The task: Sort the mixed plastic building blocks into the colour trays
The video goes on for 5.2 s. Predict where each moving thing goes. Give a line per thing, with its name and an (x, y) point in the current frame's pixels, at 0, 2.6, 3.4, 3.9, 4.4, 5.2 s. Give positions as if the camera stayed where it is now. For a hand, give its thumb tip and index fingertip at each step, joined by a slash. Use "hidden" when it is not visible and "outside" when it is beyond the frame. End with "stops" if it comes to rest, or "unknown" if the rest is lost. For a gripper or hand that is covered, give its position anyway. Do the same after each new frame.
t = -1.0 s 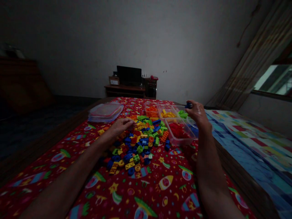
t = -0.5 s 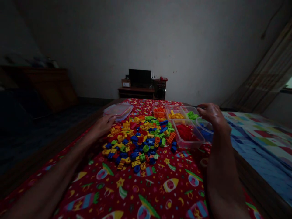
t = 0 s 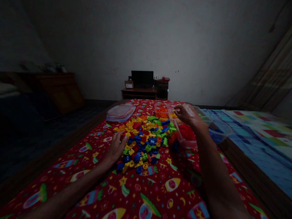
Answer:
small green block: hidden hidden (163, 122) (180, 109) hidden hidden
long green block: hidden (156, 119) (156, 119) (151, 112) (155, 121) hidden
left hand: (126, 137)/(125, 132) (155, 116)/(153, 118) (158, 116)/(157, 115) (151, 115)/(150, 110) (153, 122)/(152, 115) (146, 116)/(148, 117)
right hand: (175, 111)/(174, 110) (168, 116)/(166, 118) (166, 125)/(163, 125) (182, 109)/(183, 115) (169, 107)/(169, 112) (185, 106)/(188, 106)

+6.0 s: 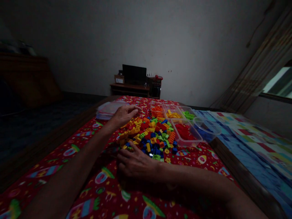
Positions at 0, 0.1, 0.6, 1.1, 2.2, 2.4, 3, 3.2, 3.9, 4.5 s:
yellow block: hidden hidden hidden hidden (159, 115) (170, 108) hidden hidden hidden hidden
yellow block: hidden hidden hidden hidden hidden hidden (137, 126) (137, 127) (146, 124) (169, 108)
left hand: (140, 110)/(142, 112) (139, 111)/(142, 112) (140, 122)/(142, 121) (136, 129)/(141, 124) (144, 115)/(144, 115) (138, 115)/(138, 115) (137, 127)/(138, 125) (138, 128)/(138, 126) (147, 128)/(150, 115) (148, 127)/(150, 122)
right hand: (122, 169)/(122, 167) (131, 152)/(130, 152) (156, 121)/(154, 122) (162, 119)/(158, 117) (161, 118)/(161, 120) (170, 109)/(170, 110) (153, 126)/(149, 125) (154, 126)/(150, 123) (146, 125)/(149, 123) (169, 109)/(170, 110)

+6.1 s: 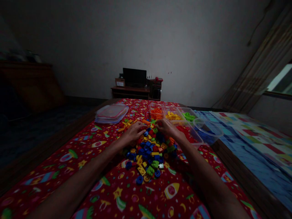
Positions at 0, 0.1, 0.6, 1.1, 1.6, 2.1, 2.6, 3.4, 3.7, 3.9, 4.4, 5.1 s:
small green block: hidden (154, 123) (152, 122) (153, 122) (155, 123) (187, 116) hidden hidden hidden hidden hidden hidden
left hand: (145, 130)/(148, 127) (144, 130)/(147, 126) (146, 124)/(144, 116) (149, 123)/(145, 118) (148, 119)/(147, 117) (138, 134)/(141, 129) (138, 133)/(141, 131) (145, 125)/(145, 118) (149, 127)/(148, 118) (150, 124)/(149, 119) (139, 121)/(140, 120) (135, 132)/(137, 129)

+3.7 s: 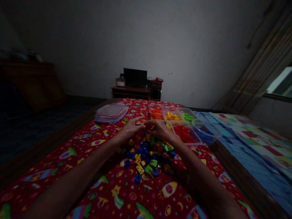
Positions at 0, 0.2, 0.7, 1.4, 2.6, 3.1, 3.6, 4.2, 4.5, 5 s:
left hand: (148, 127)/(147, 118) (149, 124)/(148, 119) (138, 121)/(139, 119) (134, 132)/(136, 128) (144, 122)/(144, 120) (145, 121)/(146, 121) (133, 116)/(135, 116) (131, 124)/(130, 121) (141, 122)/(141, 124) (139, 115)/(141, 112)
right hand: (148, 130)/(142, 127) (152, 127)/(147, 125) (184, 122)/(181, 121) unknown

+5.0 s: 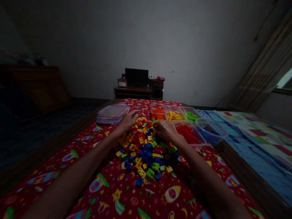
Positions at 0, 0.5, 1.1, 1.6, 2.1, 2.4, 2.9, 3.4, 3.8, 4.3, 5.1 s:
left hand: (140, 115)/(142, 112) (148, 123)/(149, 123) (138, 123)/(141, 122) (135, 126)/(137, 124) (135, 126)/(137, 126) (134, 126)/(135, 126) (133, 123)/(133, 123) (136, 121)/(135, 122) (139, 120)/(139, 121) (132, 128)/(135, 125) (136, 119)/(135, 123)
right hand: (159, 131)/(156, 132) (164, 124)/(161, 127) (151, 122)/(148, 122) (147, 118)/(145, 117) (144, 122)/(142, 120) (150, 110)/(148, 107) (144, 122)/(143, 121) (141, 120)/(141, 118) (139, 119)/(141, 119) (148, 112)/(148, 112) (150, 124)/(147, 123)

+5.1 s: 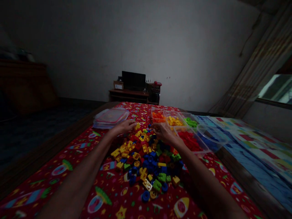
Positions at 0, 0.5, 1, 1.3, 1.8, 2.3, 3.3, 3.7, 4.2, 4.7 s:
yellow block: (138, 127) (152, 130) (173, 118) hidden hidden hidden hidden hidden hidden hidden
yellow block: hidden hidden hidden hidden (160, 131) (167, 127) hidden hidden hidden hidden
yellow block: hidden hidden hidden hidden hidden hidden (148, 135) (150, 128) (156, 128) (175, 114)
left hand: (138, 125)/(136, 129) (153, 128)/(152, 124) (138, 122)/(137, 120) (135, 126)/(135, 123) (142, 129)/(143, 130) (155, 134)/(154, 132) (147, 141)/(150, 136) (154, 133)/(152, 128) (158, 129)/(155, 131) (153, 129)/(152, 130)
right hand: (153, 130)/(150, 129) (153, 134)/(150, 130) (175, 116)/(176, 115) (166, 122)/(164, 122) (159, 134)/(157, 133) (165, 129)/(164, 126) (160, 136)/(156, 132) (159, 133)/(155, 129) (158, 132)/(155, 132) (176, 114)/(175, 113)

